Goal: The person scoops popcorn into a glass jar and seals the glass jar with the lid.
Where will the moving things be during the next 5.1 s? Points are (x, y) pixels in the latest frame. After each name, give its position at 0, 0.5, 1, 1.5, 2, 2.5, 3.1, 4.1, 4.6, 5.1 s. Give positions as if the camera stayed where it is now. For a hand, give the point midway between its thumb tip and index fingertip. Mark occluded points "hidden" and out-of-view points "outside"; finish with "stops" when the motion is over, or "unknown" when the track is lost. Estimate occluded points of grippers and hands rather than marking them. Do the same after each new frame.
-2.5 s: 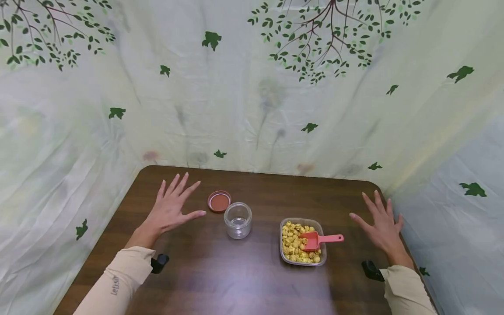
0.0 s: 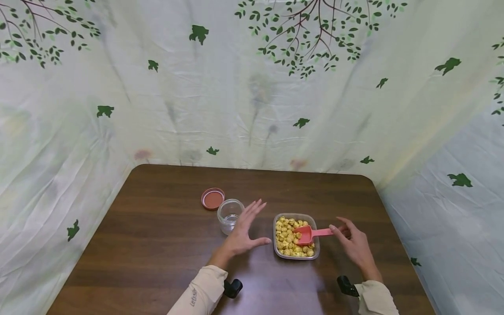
left hand: (261, 221) (266, 228) (267, 233) (270, 237) (272, 240) stops
right hand: (326, 222) (325, 226) (323, 229) (321, 229) (320, 230) (319, 229) (319, 228) (317, 229) (316, 233) (313, 233)

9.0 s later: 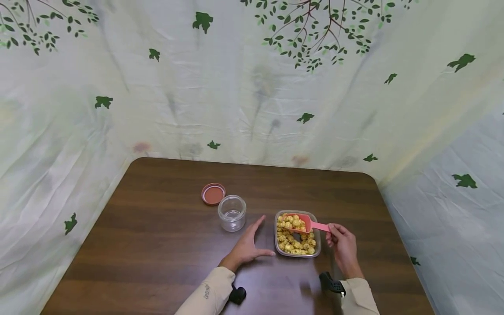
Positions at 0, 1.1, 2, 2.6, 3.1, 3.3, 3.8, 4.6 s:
pink plastic scoop: (310, 225) (301, 208) (288, 198) (278, 194) (270, 195) (268, 197) (261, 201) (259, 202)
left hand: (262, 234) (253, 205) (217, 200) (217, 208) (220, 210) stops
right hand: (322, 224) (314, 208) (300, 197) (289, 193) (282, 193) (281, 194) (274, 198) (271, 199)

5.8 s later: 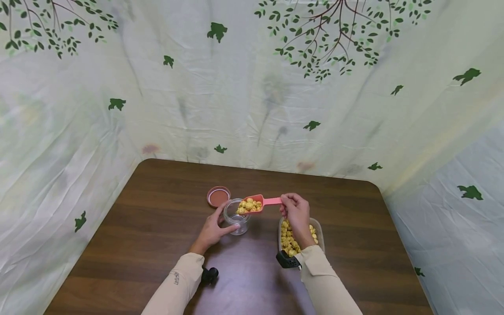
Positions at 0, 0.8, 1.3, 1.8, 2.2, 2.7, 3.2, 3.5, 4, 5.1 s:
pink plastic scoop: (262, 202) (261, 201) (263, 201) (269, 200) (277, 198) (288, 199) (301, 202) (308, 206) (317, 212) (322, 223)
left hand: (227, 213) (228, 213) (227, 213) (227, 212) (227, 208) (231, 202) (236, 201) (244, 203) (255, 208) (269, 224)
right hand: (274, 197) (271, 193) (274, 194) (281, 194) (289, 193) (301, 194) (315, 198) (320, 202) (330, 209) (334, 219)

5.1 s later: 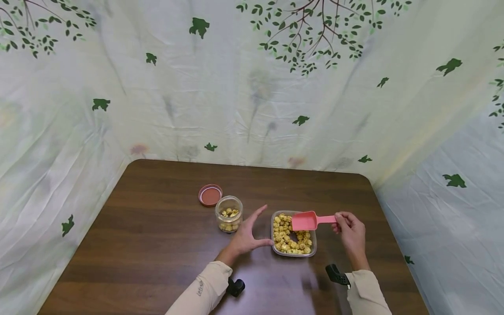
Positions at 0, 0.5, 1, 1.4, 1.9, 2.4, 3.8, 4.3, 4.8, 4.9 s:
pink plastic scoop: (316, 220) (316, 226) (315, 230) (315, 232) (312, 232) (309, 232) (304, 237) (302, 237) stops
left hand: (263, 224) (265, 231) (270, 235) stops
right hand: (328, 214) (328, 220) (326, 223) (325, 224) (322, 225) (319, 225) (314, 230) (312, 231) stops

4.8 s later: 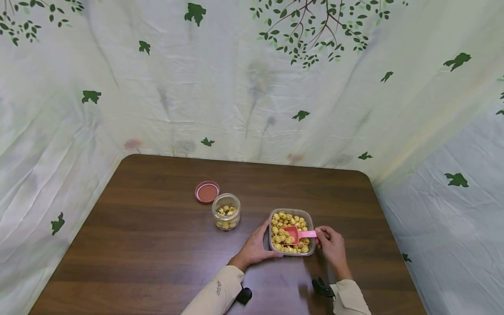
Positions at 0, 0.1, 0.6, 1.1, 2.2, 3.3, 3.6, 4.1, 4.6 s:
pink plastic scoop: (298, 234) (298, 235) (297, 235) (297, 235) (302, 235) (306, 235) (307, 232) (309, 229) (308, 224)
right hand: (309, 231) (308, 231) (308, 230) (309, 231) (314, 232) (318, 233) (319, 232) (321, 229) (320, 222)

